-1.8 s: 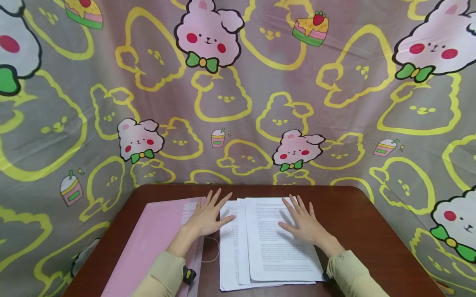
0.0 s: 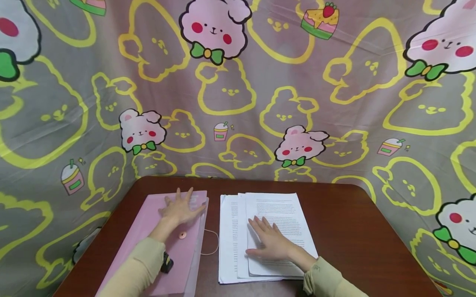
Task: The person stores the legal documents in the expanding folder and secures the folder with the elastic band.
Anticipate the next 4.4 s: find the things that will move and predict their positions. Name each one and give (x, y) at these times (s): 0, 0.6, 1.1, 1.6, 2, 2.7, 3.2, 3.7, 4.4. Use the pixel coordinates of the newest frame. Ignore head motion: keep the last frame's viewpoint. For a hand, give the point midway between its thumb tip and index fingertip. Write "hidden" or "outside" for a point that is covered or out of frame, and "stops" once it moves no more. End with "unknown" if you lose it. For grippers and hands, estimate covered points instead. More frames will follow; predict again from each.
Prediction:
left hand: (198, 197) (192, 200) (191, 200) stops
right hand: (248, 235) (230, 246) (223, 253) (210, 264) (199, 271) (196, 279) (194, 273) (193, 271) unknown

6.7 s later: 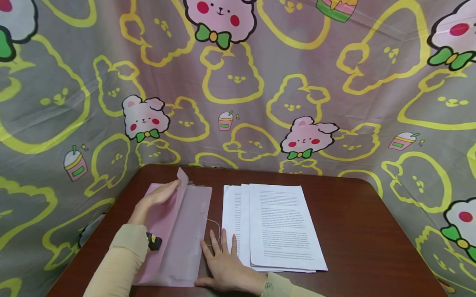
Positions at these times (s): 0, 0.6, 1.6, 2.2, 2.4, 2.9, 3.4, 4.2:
left hand: (178, 181) (174, 186) (167, 188) (161, 189) (160, 189) (160, 189) (158, 188) (155, 187)

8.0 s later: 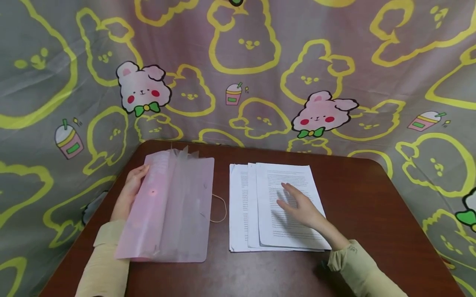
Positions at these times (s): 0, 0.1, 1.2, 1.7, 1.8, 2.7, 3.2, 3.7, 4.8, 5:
sheaf of printed documents: (292, 204) (292, 204) (292, 204) (292, 204) (292, 204) (286, 206) (278, 207) (275, 209) (275, 200) (274, 198)
right hand: (278, 192) (282, 193) (305, 192) (313, 189) (314, 188) (321, 183) (310, 187) (303, 197) (304, 190) (305, 188)

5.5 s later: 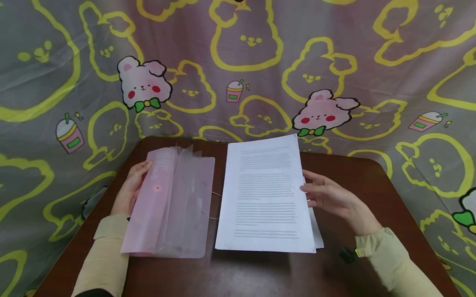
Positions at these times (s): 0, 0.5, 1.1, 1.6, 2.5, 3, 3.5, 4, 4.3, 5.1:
sheaf of printed documents: (264, 194) (245, 190) (223, 190) (218, 191) (213, 192) (213, 191) (222, 190) stops
left hand: (151, 163) (152, 163) (152, 163) (153, 163) (154, 162) (154, 157) (162, 156) stops
right hand: (297, 179) (279, 174) (254, 171) (247, 172) (242, 172) (239, 171) (246, 171) stops

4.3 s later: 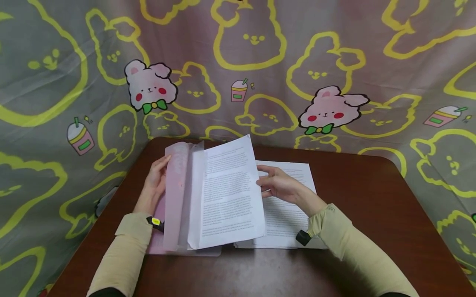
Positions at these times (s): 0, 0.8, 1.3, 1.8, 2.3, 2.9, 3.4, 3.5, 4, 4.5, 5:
pink expanding folder: (181, 200) (182, 198) (181, 198) (181, 197) (182, 197) (183, 197) (184, 196) (184, 196) (187, 195) stops
sheaf of printed documents: (227, 191) (227, 189) (220, 192) (214, 192) (209, 194) (206, 194) (205, 195) stops
left hand: (169, 157) (171, 156) (172, 155) (171, 155) (174, 155) (175, 154) (176, 153) (176, 153) (178, 154) stops
right hand: (253, 175) (254, 173) (248, 178) (241, 180) (235, 182) (230, 183) (228, 184) (227, 184) (220, 187) (212, 187) (210, 190)

